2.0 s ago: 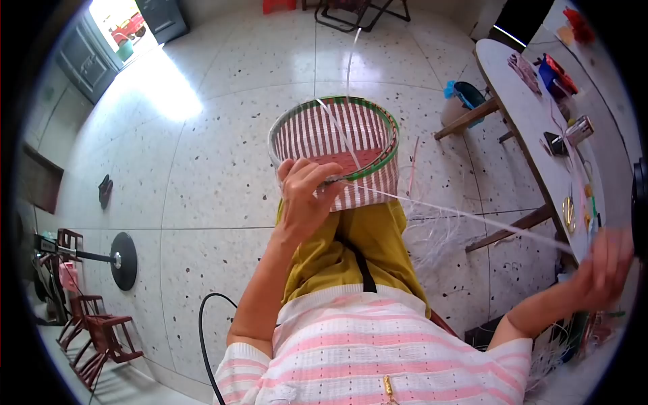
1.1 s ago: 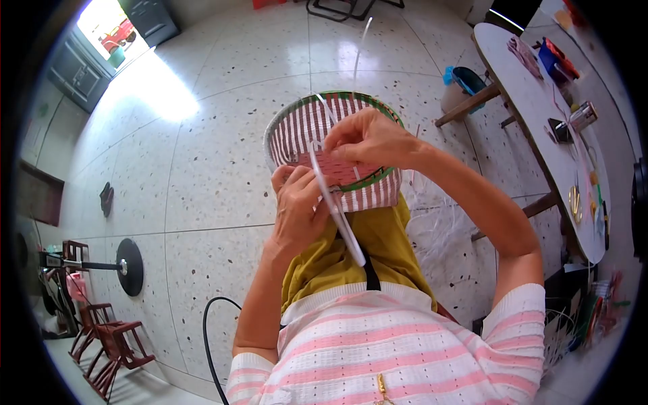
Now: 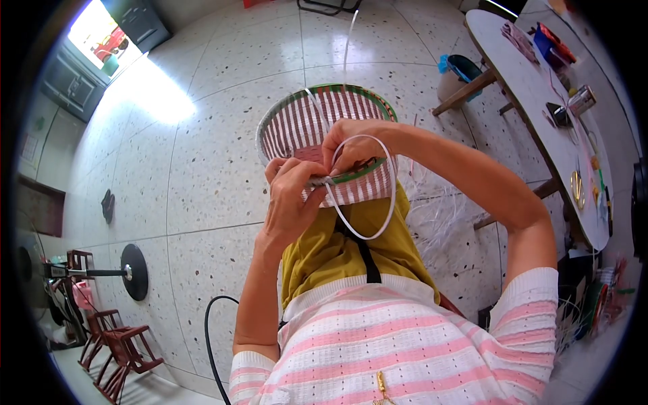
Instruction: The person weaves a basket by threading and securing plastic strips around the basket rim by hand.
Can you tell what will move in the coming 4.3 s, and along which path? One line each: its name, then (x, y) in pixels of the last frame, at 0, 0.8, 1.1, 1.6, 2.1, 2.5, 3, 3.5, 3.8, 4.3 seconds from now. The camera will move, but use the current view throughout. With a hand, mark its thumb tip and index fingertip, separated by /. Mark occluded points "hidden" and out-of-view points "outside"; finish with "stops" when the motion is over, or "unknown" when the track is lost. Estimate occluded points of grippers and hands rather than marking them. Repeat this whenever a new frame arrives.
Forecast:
white plastic weaving strip: (392, 202) (385, 188) (381, 178) (392, 225) (463, 186) (405, 229) (362, 233) (404, 225) stops
left hand: (322, 189)/(323, 175) (320, 184)/(320, 171) (319, 185)/(320, 171) (325, 183)/(323, 171) (338, 191)/(331, 179) (343, 202)/(333, 194) (339, 217)/(330, 205) (334, 223)/(328, 216) (335, 227)/(327, 223) (334, 230)/(327, 225)
right hand: (333, 177)/(331, 174) (349, 180)/(348, 167) (347, 187)/(342, 183) (497, 258)/(491, 245) unknown

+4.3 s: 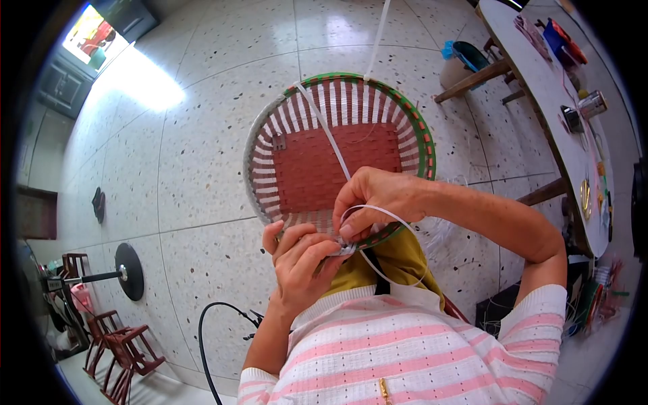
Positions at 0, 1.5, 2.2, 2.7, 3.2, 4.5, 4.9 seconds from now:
white plastic weaving strip: (420, 248) (413, 243) (412, 236) (409, 233) stops
left hand: (343, 252)/(336, 250) (344, 266)/(339, 261) (346, 262)/(343, 257) (348, 266)/(345, 261) stops
right hand: (344, 237)/(340, 232) (346, 247)/(345, 247) (346, 244)/(347, 247) stops

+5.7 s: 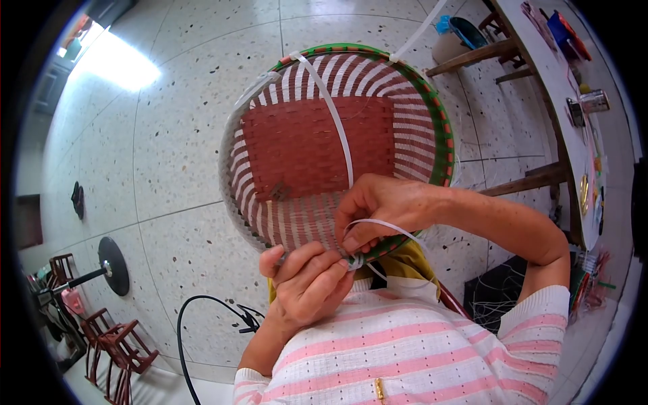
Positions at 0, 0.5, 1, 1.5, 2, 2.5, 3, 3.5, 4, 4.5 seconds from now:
white plastic weaving strip: (417, 240) (416, 242) (417, 235) (453, 302) (439, 301) (447, 325) (452, 336) (458, 328) (458, 311) (418, 293)
left hand: (345, 267)/(342, 267) (346, 267)/(343, 265) (344, 263)/(339, 261) (340, 248)/(339, 243) (344, 254)/(337, 253) (344, 256)/(337, 257) (342, 256)/(337, 255) (341, 256)/(338, 253) (337, 252)/(334, 253) (352, 262)/(341, 258)
right hand: (347, 249)/(348, 248) (347, 252)/(346, 251) (349, 244)/(347, 242) (380, 255)/(370, 253) (359, 245)/(350, 258) (371, 266)/(371, 246) (372, 281)/(365, 262) (359, 270)/(360, 259) (394, 283)/(381, 273) (465, 276)/(456, 280)

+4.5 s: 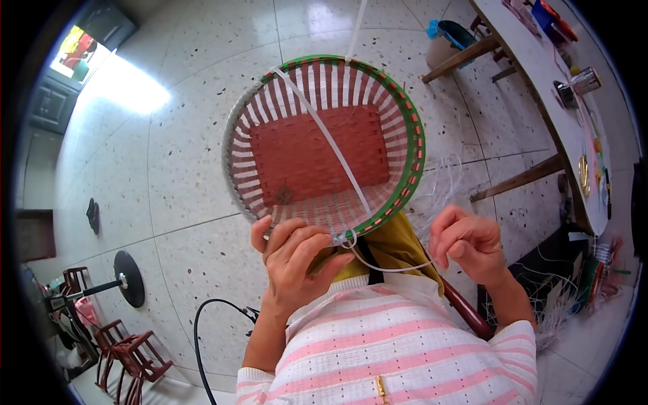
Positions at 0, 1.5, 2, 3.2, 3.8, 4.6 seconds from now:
red and white woven basket: (323, 148) (326, 156) (327, 156) (317, 140) stops
white plastic weaving strip: (400, 270) (384, 239) (384, 245) (396, 206) (399, 195) (385, 195)
left hand: (341, 248)/(329, 242) (335, 260)/(332, 253) (337, 259)/(336, 253) (327, 220)/(320, 217) (329, 212)/(319, 207) (324, 201)/(315, 194)
right hand: (444, 252)/(436, 256) (345, 234)/(343, 231) (341, 241)/(342, 240) (333, 206)/(330, 200) (331, 202)/(328, 194) (326, 184)/(329, 182)

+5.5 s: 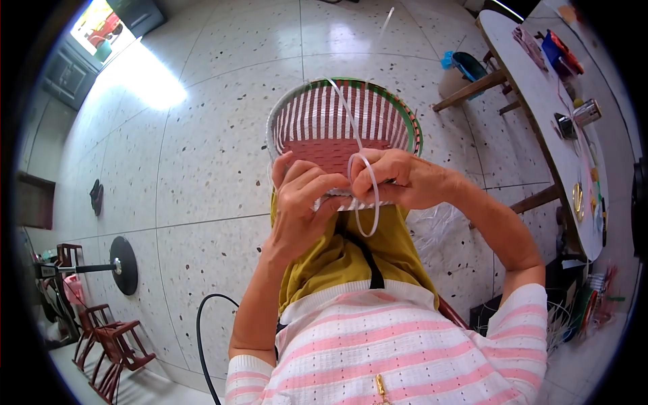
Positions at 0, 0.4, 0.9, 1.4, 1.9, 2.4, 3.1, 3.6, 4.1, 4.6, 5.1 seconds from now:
white plastic weaving strip: (376, 197) (394, 181) (390, 171) (366, 115) (389, 137) (371, 220) (476, 229) (451, 261) (408, 154) (426, 125) (410, 150)
left hand: (343, 201)/(341, 185) (343, 195)/(340, 184) (347, 191)/(341, 189) (349, 202)/(340, 191) (349, 194)/(339, 187) (345, 187)/(333, 178) (352, 187)/(343, 173) (349, 184)/(339, 175) (346, 191)/(339, 185) (344, 200)/(341, 188) (337, 197)/(345, 184)
right hand: (367, 199)/(363, 200) (377, 194)/(376, 185) (372, 233)/(374, 225) (376, 137)/(373, 143) (356, 220)/(368, 189) (403, 249)/(408, 247) (600, 273)/(596, 259) (570, 359)/(579, 336) (529, 79)/(517, 58) (396, 78)/(387, 78) (352, 154)/(351, 151)

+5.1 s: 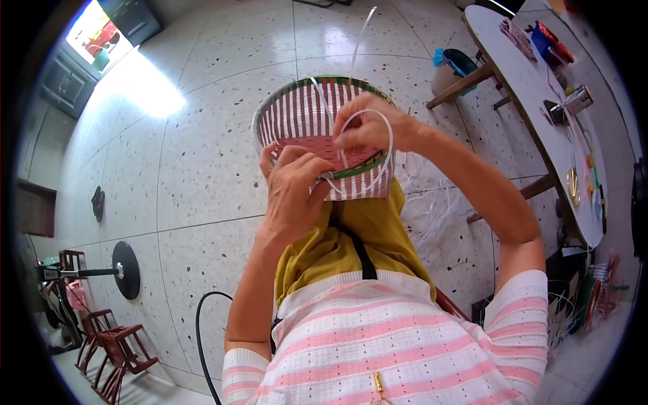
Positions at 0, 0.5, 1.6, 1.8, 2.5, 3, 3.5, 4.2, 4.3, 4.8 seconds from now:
white plastic weaving strip: (391, 137) (375, 139) (371, 132) (347, 192) (390, 164) (378, 137) (363, 190) (360, 200) stops
left hand: (323, 185)/(330, 171) (321, 184)/(330, 171) (332, 179)/(325, 170) (327, 179)/(325, 169) (352, 186)/(336, 177) (345, 197)/(332, 189) (346, 219)/(324, 206) (345, 225)/(323, 214) (347, 226)/(323, 216) (344, 231)/(322, 221)
right hand: (335, 143)/(334, 141) (336, 163)/(336, 162) (350, 194)/(350, 189) (397, 228)/(392, 214) outside (330, 110)/(317, 112) (333, 195)/(331, 191) (327, 208)/(327, 206) stops

